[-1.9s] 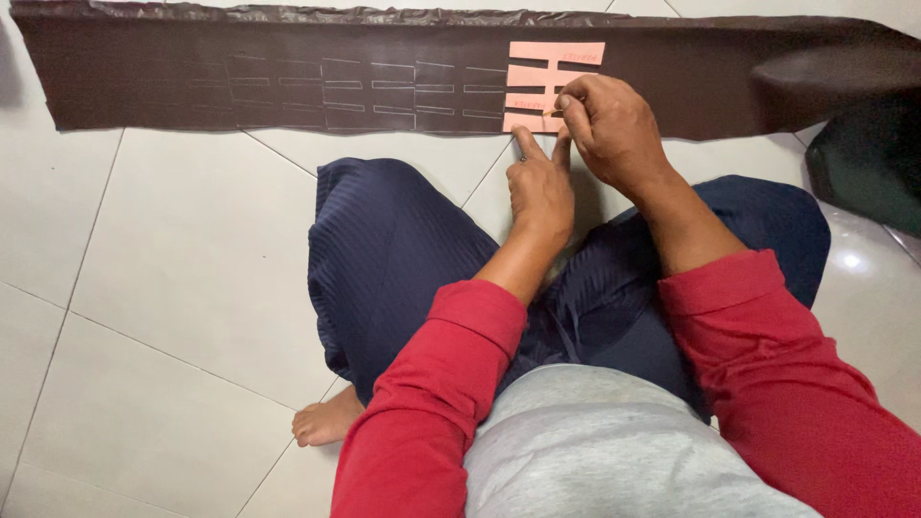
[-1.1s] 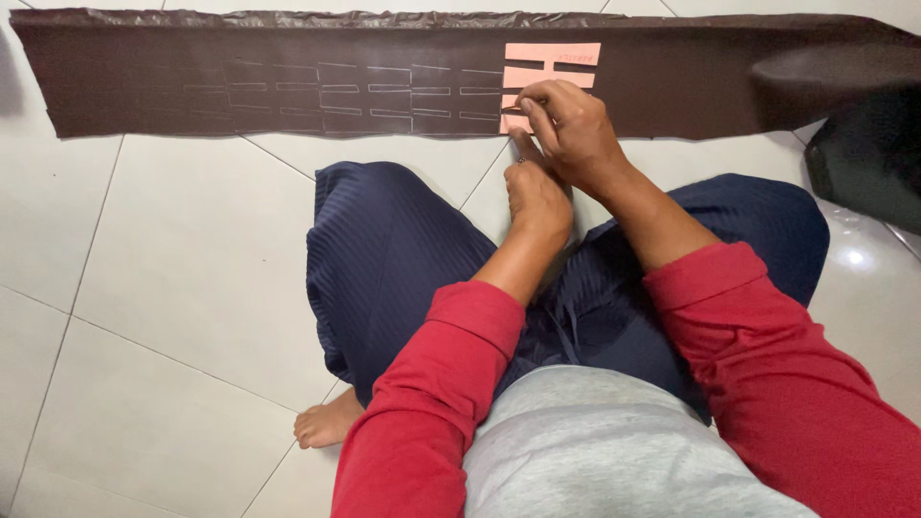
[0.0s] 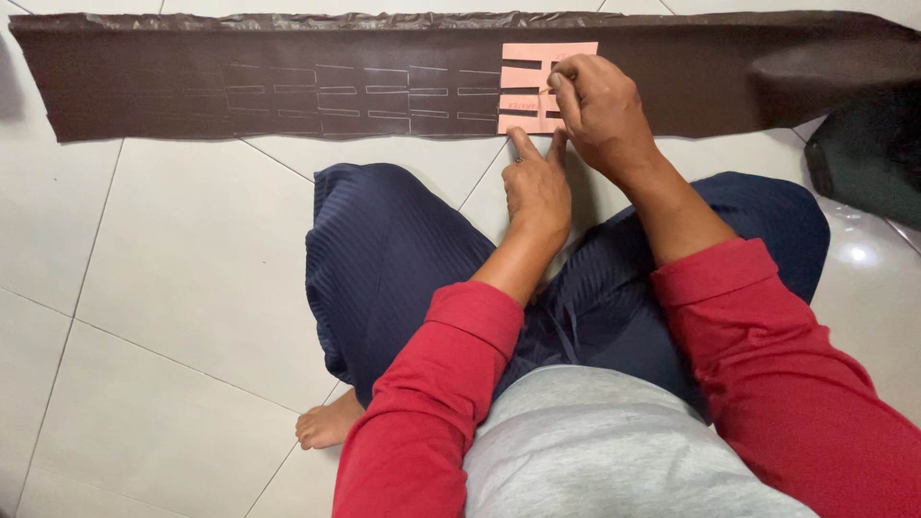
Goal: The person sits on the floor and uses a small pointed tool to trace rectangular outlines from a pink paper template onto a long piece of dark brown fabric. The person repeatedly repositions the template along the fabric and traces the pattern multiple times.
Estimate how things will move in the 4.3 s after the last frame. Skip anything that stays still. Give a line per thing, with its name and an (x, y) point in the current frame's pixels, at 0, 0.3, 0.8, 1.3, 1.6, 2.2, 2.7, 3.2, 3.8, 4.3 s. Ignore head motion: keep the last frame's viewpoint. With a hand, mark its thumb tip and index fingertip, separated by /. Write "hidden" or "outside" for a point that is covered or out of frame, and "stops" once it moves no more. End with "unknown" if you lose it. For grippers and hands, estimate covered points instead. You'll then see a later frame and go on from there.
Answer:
small pointed tracing tool: (545, 89) (532, 86) (512, 84) (512, 68) (516, 68) (564, 66) (563, 70) (561, 67) (605, 70) (603, 79)
right hand: (557, 77)/(559, 78) (544, 74)/(545, 73) (526, 74)/(527, 73) (524, 68)/(525, 64) (533, 68)/(534, 65) (581, 53)/(582, 57) (583, 57)/(584, 58) (580, 59)/(581, 60) (627, 56)/(621, 61) (620, 64)/(619, 69)

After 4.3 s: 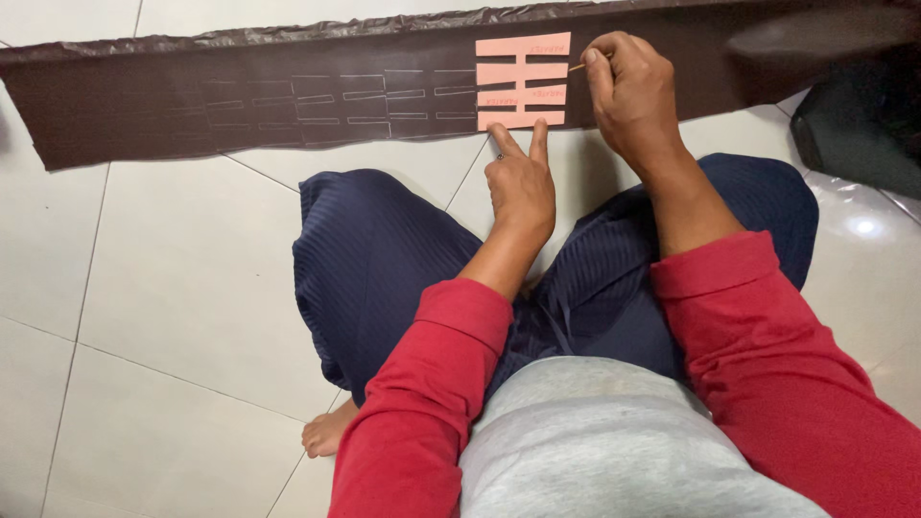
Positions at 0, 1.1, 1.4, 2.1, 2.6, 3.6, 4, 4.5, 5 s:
small pointed tracing tool: (577, 68) (538, 81) (531, 84) (577, 83) (572, 103) (533, 109) (539, 111) (574, 111) (571, 123)
right hand: (592, 51)/(593, 56) (551, 69)/(552, 69) (546, 78)/(548, 78) (593, 70)/(592, 72) (584, 89)/(584, 91) (544, 101)/(546, 101) (552, 105)/(554, 102) (588, 97)/(588, 99) (581, 111)/(583, 110)

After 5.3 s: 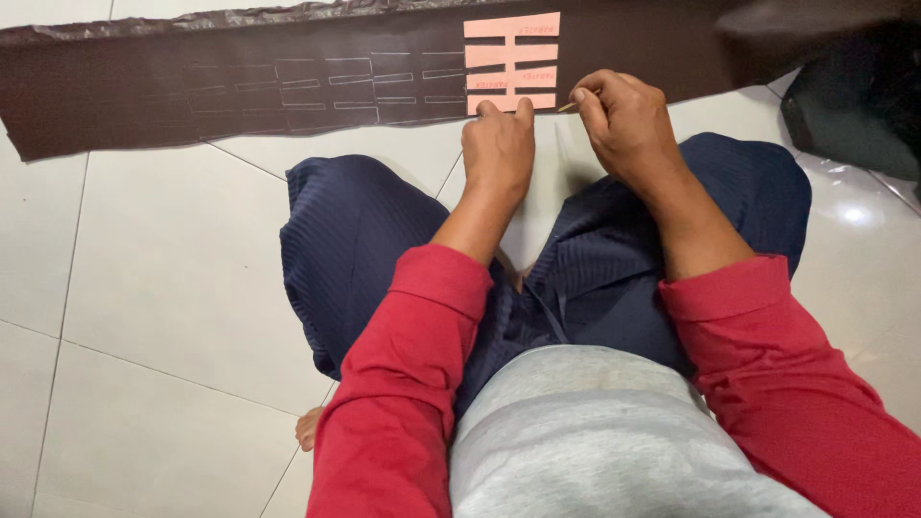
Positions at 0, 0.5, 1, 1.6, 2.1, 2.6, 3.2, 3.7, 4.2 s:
pink paper template: (511, 65) (511, 63) (513, 63) (510, 63) (509, 63) (523, 83) (486, 98) (493, 120) (451, 114)
long dark brown fabric: (424, 62) (424, 62) (424, 62) (424, 62) (416, 54) (437, 52) (533, 24) (562, 48) (597, 35)
small pointed tracing tool: (567, 107) (558, 101) (485, 111) hidden hidden hidden hidden hidden hidden
left hand: (512, 133)/(517, 112) (496, 96)/(495, 98) (493, 90)/(492, 90) (470, 83)/(477, 58) (474, 141)/(423, 75) (405, 130)/(358, 78) (490, 106)/(440, 34) (499, 133)/(467, 49) (454, 130)/(415, 38)
right hand: (579, 91)/(580, 92) (566, 90)/(568, 89) (500, 108)/(499, 99) (550, 67)/(568, 27) (536, 93)/(556, 7) (571, 46)/(581, 19) outside unknown

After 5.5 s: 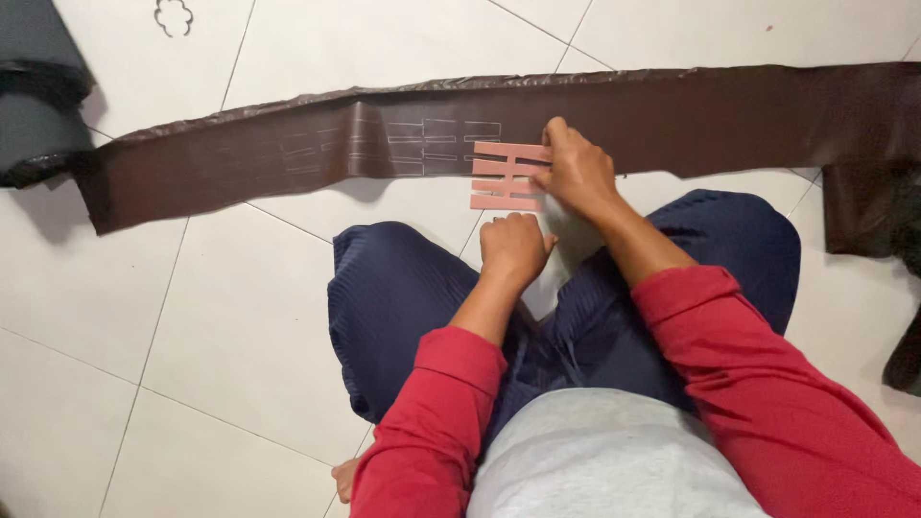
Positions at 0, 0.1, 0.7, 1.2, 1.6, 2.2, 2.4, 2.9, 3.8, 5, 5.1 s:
pink paper template: (509, 176) (514, 168) (539, 144) (541, 144) (542, 145) (540, 144) (540, 144) (541, 143) (540, 144) (548, 137) (548, 137)
left hand: (556, 237)/(523, 229) (557, 243)/(525, 238) (567, 252)/(538, 207) (560, 246)/(524, 182) (558, 243)/(519, 184) (558, 245)/(519, 185) (556, 245)/(519, 185) (557, 242)/(524, 181) (557, 241)/(528, 178) (568, 206)/(558, 170) (563, 209)/(551, 174)
right hand: (531, 176)/(546, 143) (546, 154)/(553, 137) (569, 114)/(569, 105) (573, 118)/(579, 109) (571, 117)/(580, 108) (570, 117)/(579, 106) (569, 117)/(579, 106) (583, 115)/(592, 104) (582, 116)/(590, 106) (523, 172)/(520, 164) (527, 167)/(526, 162)

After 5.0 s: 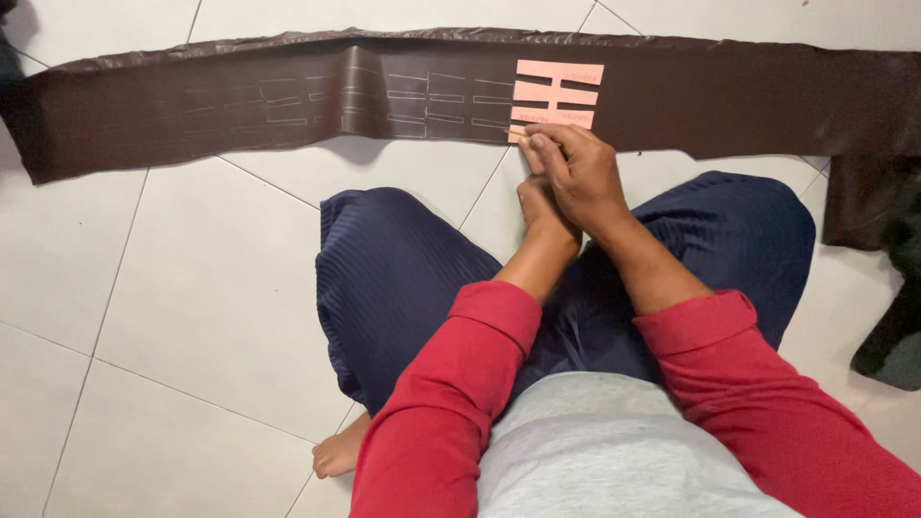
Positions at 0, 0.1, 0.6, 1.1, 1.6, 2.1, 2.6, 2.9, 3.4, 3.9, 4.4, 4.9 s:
small pointed tracing tool: (515, 134) (522, 129) (522, 124) (553, 127) (541, 118) (518, 118) (523, 102) (523, 105) (553, 101) (521, 100) (522, 83) (518, 80)
left hand: (571, 180)/(563, 141) (564, 184)/(556, 144) (566, 187)/(547, 135) (556, 193)/(556, 142) (550, 193)/(542, 153) (552, 194)/(538, 144) (554, 198)/(532, 151) (552, 197)/(539, 158) (550, 185)/(560, 143) (553, 191)/(537, 146) stops
right hand: (540, 139)/(536, 131) (544, 134)/(542, 128) (540, 118)/(541, 118) (563, 116)/(566, 120) (557, 106)/(556, 109) (531, 108)/(533, 107) (540, 92)/(541, 97) (540, 97)/(541, 100) (564, 87)/(569, 89) (535, 91)/(537, 90) (535, 78)/(537, 79) (529, 78)/(533, 76)

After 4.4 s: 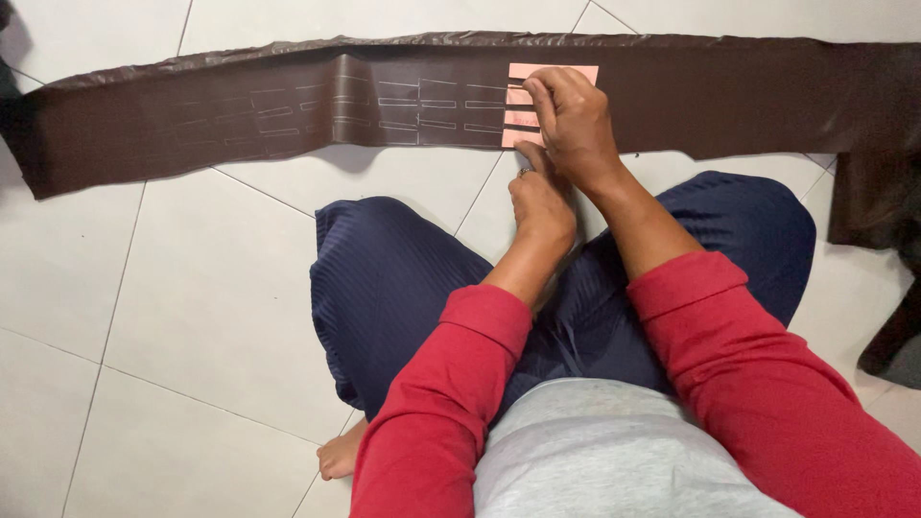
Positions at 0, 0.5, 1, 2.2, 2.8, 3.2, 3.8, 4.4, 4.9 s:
small pointed tracing tool: (518, 86) (514, 83) (550, 88) (604, 93) (604, 96) (603, 106) (565, 107) (594, 113) (599, 114)
left hand: (554, 192)/(539, 148) (554, 193)/(539, 146) (550, 188)/(560, 141) stops
right hand: (531, 81)/(534, 81) (525, 81)/(529, 79) (561, 76)/(563, 78) (622, 81)/(623, 87) (623, 83)/(621, 89) (621, 89)/(620, 95) (576, 91)/(580, 91) (608, 99)/(609, 103) (613, 102)/(616, 105)

